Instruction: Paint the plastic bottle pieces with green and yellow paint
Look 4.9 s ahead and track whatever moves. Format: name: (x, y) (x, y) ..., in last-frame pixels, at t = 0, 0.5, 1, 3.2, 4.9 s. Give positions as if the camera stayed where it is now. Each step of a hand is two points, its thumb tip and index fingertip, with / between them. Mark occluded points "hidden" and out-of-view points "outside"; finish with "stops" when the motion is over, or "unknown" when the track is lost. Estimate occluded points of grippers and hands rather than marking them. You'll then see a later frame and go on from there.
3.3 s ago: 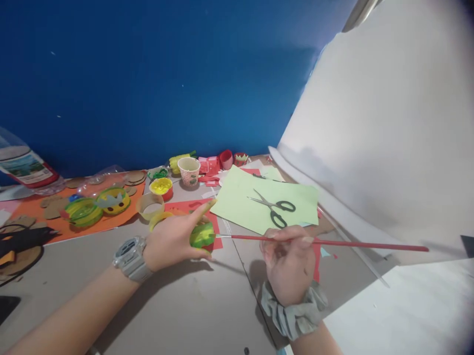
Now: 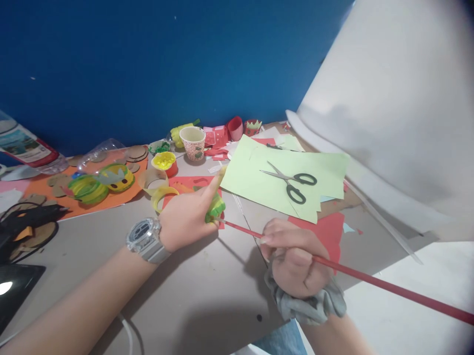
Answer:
long red paintbrush: (326, 262) (316, 273) (316, 278) (325, 271) hidden
left hand: (212, 215)/(217, 167) (212, 215)/(217, 165) (212, 215)/(216, 166) (213, 215)/(207, 161) (219, 214)/(204, 154)
right hand: (287, 247)/(261, 243) (274, 257)/(251, 249) (283, 270)/(255, 257) (284, 253)/(262, 247) unknown

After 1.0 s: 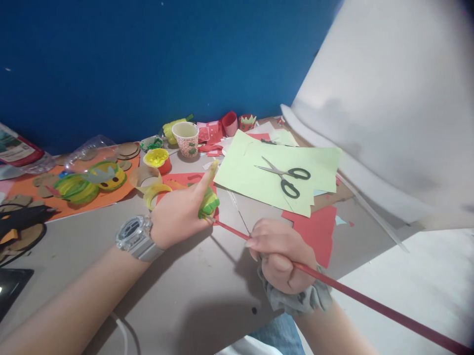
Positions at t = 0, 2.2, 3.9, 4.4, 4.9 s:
green and yellow painted bottle bottom: (209, 204) (208, 203) (207, 196) (209, 194) (211, 196)
long red paintbrush: (307, 270) (316, 262) hidden (368, 244) (378, 242)
left hand: (207, 211)/(210, 162) (207, 212)/(200, 156) (213, 210)/(196, 149) (213, 209)/(187, 144) unknown
right hand: (275, 263)/(247, 251) (276, 246)/(254, 241) unknown

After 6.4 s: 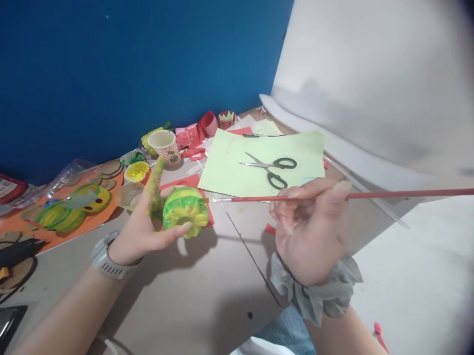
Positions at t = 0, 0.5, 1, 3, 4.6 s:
green and yellow painted bottle bottom: (185, 211) (185, 212) (184, 212) (177, 226) (148, 206)
left hand: (191, 221)/(166, 154) (189, 220)/(166, 157) (184, 220)/(169, 162) (173, 236)/(180, 175) (145, 214)/(138, 163)

